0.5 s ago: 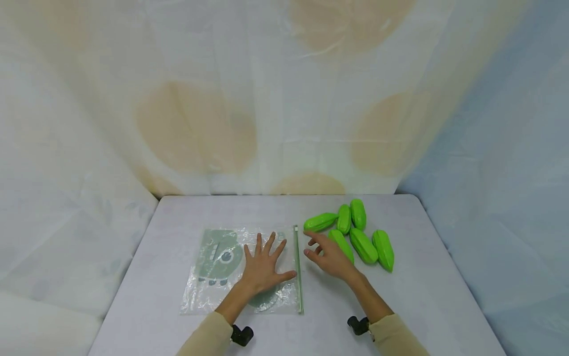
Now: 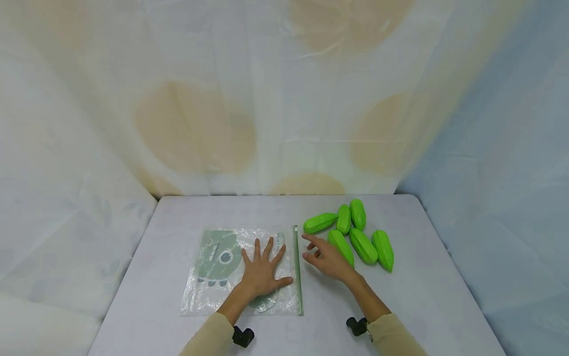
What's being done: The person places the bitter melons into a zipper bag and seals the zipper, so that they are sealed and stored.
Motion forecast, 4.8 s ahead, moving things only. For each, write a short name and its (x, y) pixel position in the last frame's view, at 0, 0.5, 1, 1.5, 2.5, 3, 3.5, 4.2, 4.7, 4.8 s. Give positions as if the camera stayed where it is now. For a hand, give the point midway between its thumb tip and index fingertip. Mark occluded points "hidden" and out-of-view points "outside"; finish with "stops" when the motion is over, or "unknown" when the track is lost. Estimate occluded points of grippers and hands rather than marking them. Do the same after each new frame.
right hand: (304, 245) (303, 248) (299, 255) (299, 259) (296, 264) stops

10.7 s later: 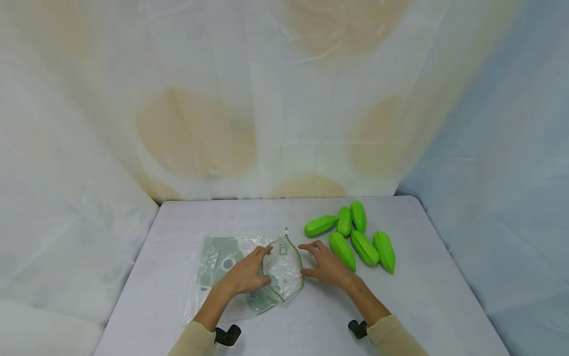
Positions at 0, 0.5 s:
right hand: (301, 259) (319, 250)

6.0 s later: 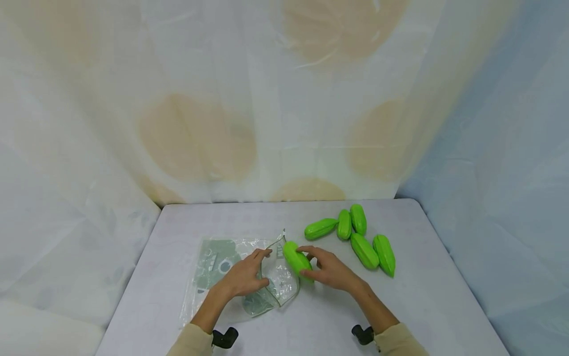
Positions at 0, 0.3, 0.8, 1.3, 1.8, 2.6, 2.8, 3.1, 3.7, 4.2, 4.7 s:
green bitter melon: (299, 261) (292, 265) (288, 268) (286, 268) (286, 268) (285, 269) (284, 268) (283, 265) (282, 262) (279, 259) (272, 252)
right hand: (299, 261) (295, 267) (290, 271) (289, 274) (291, 272) (292, 274) (291, 273) (292, 269) (292, 270) (291, 269) (289, 267)

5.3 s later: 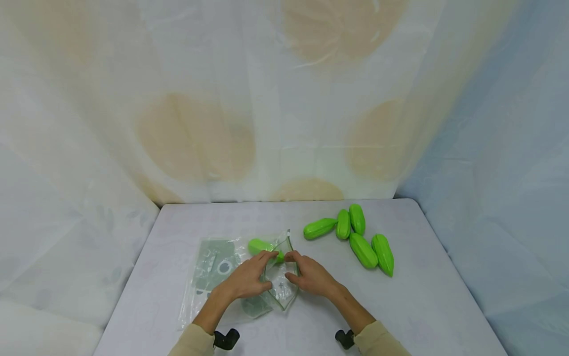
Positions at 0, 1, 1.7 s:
right hand: (286, 267) (289, 266) (312, 258)

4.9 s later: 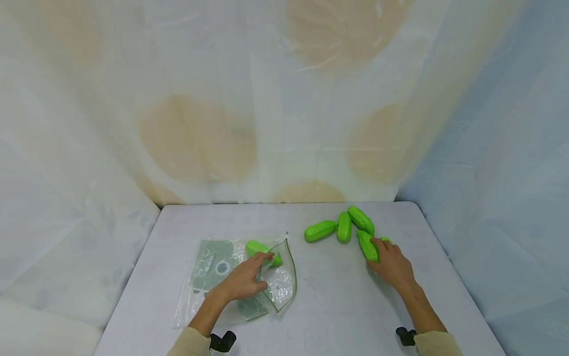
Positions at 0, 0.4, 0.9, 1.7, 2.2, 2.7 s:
green bitter melon: (368, 247) (366, 244) (367, 242) (354, 242) (346, 244) (340, 246)
right hand: (371, 251) (371, 247) (371, 244) (358, 243) (350, 247) (344, 250)

